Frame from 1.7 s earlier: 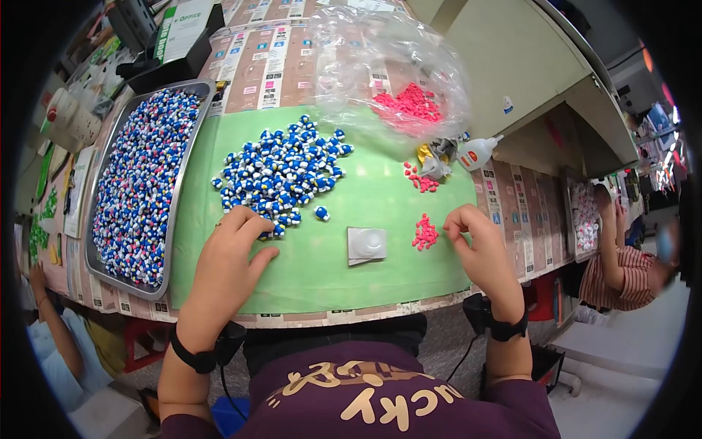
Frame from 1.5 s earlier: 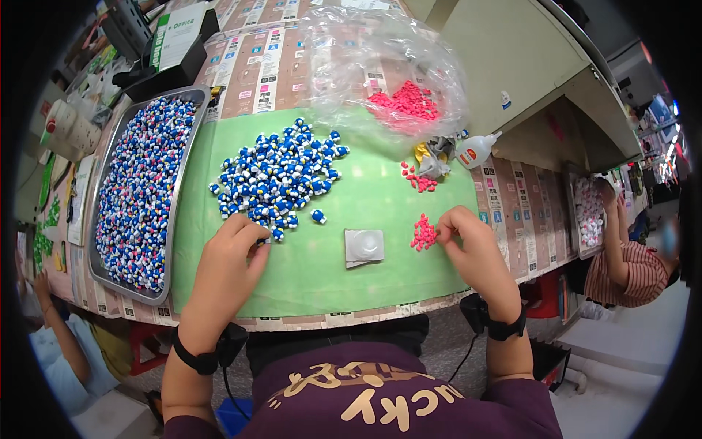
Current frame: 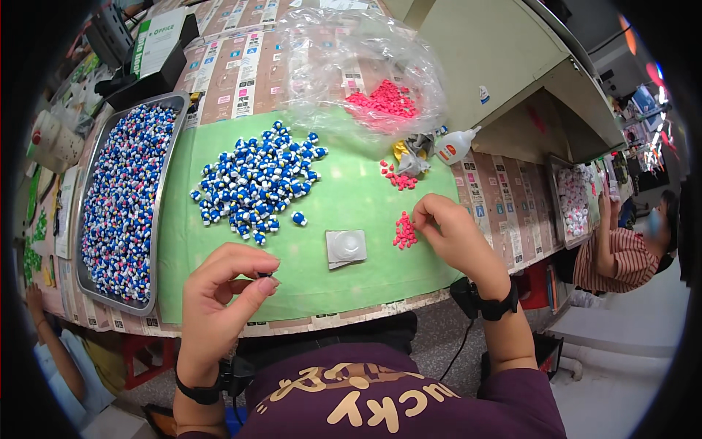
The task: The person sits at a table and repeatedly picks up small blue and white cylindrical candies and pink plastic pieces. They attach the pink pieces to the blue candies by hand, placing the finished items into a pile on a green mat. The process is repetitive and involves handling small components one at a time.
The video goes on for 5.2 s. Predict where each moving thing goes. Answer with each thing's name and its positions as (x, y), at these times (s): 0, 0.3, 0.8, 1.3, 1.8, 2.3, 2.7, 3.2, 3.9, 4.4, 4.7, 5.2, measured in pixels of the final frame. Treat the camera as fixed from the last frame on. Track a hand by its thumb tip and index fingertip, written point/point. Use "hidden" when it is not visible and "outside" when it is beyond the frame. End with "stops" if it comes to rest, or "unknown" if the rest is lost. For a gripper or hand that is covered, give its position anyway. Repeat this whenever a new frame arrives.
small blue and white figure: (267, 277) (274, 274) (288, 269) (302, 264) (293, 265) (313, 261) (319, 272) (320, 283) (118, 233) hidden hidden hidden
tiny pink plastic piece: hidden hidden (337, 292) (330, 286) (323, 279) (315, 272) (316, 280) (316, 291) hidden hidden hidden hidden
left hand: (271, 285)/(275, 265) (312, 291)/(321, 278) (327, 302)/(330, 293) (299, 278)/(307, 255) (288, 279)/(290, 254) (305, 283)/(294, 255) (315, 295)/(302, 279) (317, 304)/(302, 290) (127, 240)/(117, 230) (253, 247)/(258, 234) (248, 253)/(252, 239) (263, 259)/(263, 241)
right hand: (425, 222)/(425, 219) (408, 246)/(411, 244) (350, 296)/(364, 289) (380, 236)/(372, 235) (376, 225)/(366, 225) (329, 274)/(354, 272) (321, 283)/(338, 289) (320, 294)/(340, 303) (429, 217)/(455, 231) (433, 215)/(433, 211) (415, 211)/(415, 208) (422, 211)/(429, 207)

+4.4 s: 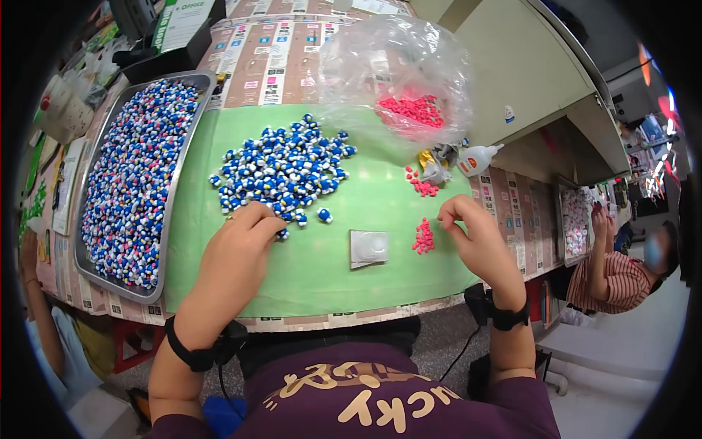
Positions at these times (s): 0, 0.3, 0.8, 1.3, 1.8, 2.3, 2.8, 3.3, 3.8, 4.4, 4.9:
small blue and white figure: (283, 234) (278, 238) (282, 244) (285, 251) (290, 258) (295, 267) (288, 260) (338, 264) (340, 275) (236, 266) hidden
left hand: (271, 240)/(278, 227) (266, 245)/(272, 232) (283, 252)/(285, 235) (367, 292)/(371, 279) (372, 298)/(377, 298) (305, 277)/(308, 256) (296, 274)/(298, 248) (336, 282)/(330, 255) (340, 294)/(338, 273) (239, 273)/(227, 268) (153, 212)/(147, 193)
right hand: (450, 224)/(450, 220) (432, 218)/(434, 215) (441, 219)/(449, 216) (387, 293)/(388, 294) (398, 316)/(403, 310) (411, 237)/(403, 236) (397, 233)/(392, 230) (369, 275)/(400, 279) (358, 280)/(394, 290) (467, 221)/(502, 220) (470, 163)/(480, 149)

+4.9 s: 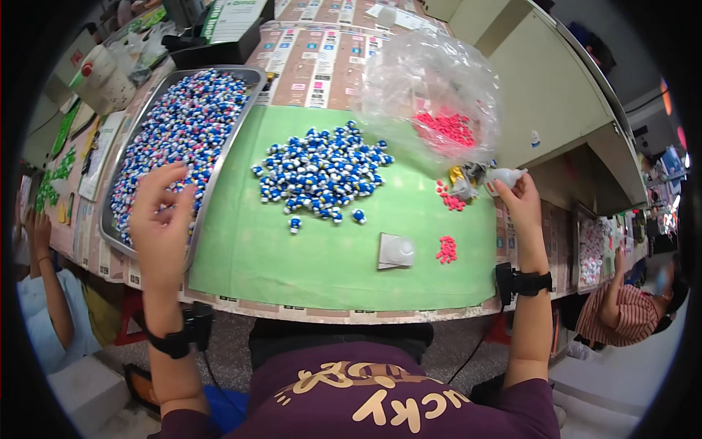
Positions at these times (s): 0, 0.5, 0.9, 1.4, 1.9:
small white glue bottle: (503, 180) (474, 227) (457, 240) (450, 243) (444, 241)
pile of blue and white figures: (321, 172) (323, 167) (320, 177) (320, 190) (322, 198)
left hand: (193, 190)/(190, 171) (350, 190)/(338, 144) (341, 220)/(335, 164) (320, 274)/(310, 202) (320, 281)/(310, 213)
right hand: (495, 183)/(506, 170) (472, 242)/(475, 211) (455, 254)/(458, 226) (453, 257)/(452, 229) (456, 256)/(448, 230)

